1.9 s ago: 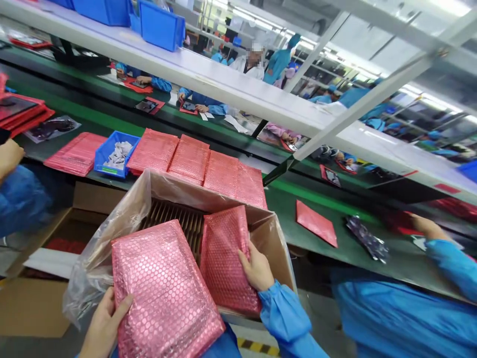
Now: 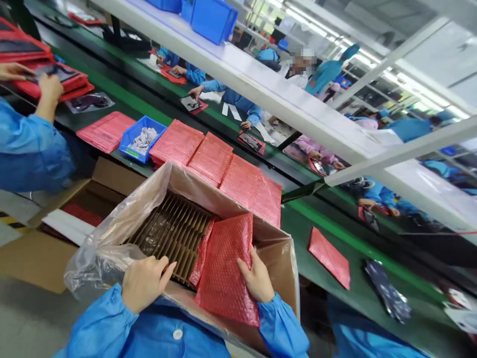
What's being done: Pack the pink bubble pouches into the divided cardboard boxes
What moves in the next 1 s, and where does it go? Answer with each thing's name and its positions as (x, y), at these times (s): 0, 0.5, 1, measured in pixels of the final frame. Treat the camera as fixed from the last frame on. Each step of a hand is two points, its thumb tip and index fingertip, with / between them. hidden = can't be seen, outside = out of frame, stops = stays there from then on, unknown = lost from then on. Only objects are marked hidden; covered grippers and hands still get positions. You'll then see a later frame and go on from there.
pink bubble pouch: (226, 268) (210, 252) (204, 252)
right hand: (239, 257)/(242, 241) (219, 243)/(223, 227) (206, 238)/(213, 226)

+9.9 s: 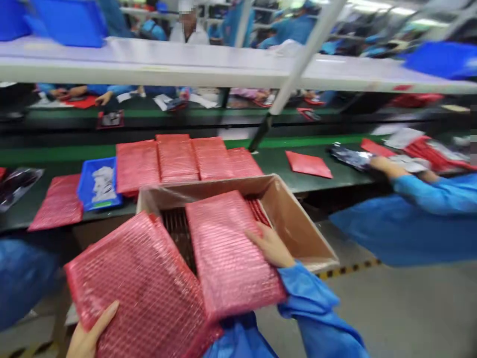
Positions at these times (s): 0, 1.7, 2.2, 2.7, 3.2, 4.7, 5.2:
right hand: (236, 232)/(233, 232) (204, 235)/(204, 234) unknown

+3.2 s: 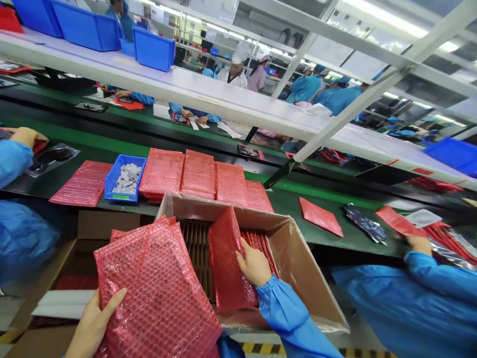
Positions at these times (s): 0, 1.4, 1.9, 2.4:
stack of pink bubble pouches: (157, 293) hidden hidden (148, 283)

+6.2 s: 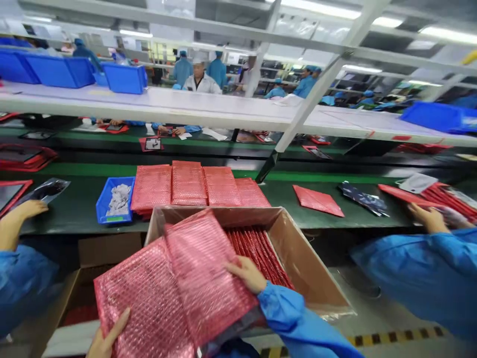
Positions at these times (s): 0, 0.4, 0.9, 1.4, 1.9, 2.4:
stack of pink bubble pouches: (142, 303) (157, 315) (155, 316) (156, 314) (218, 282) (193, 268)
pink bubble pouch: (209, 273) (213, 261) (193, 249) (190, 250) hidden hidden
left hand: (131, 308)/(130, 307) (131, 309)/(132, 302) (129, 308)/(131, 304) (128, 309)/(127, 309) (182, 302)/(189, 302) (190, 316)/(187, 332)
right hand: (225, 268)/(219, 269) (224, 263)/(224, 245) (198, 279)/(199, 251) (179, 264)/(184, 270) (228, 268)/(226, 254) (196, 257)/(196, 235)

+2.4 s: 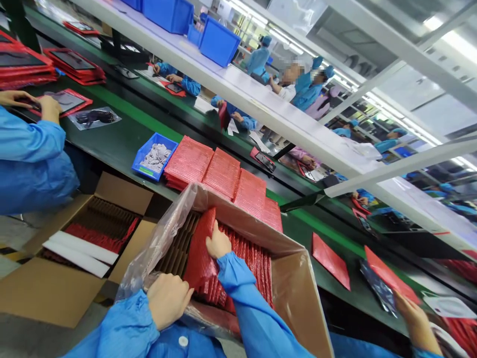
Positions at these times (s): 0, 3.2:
left hand: (195, 289)/(185, 299) (181, 250)/(177, 269)

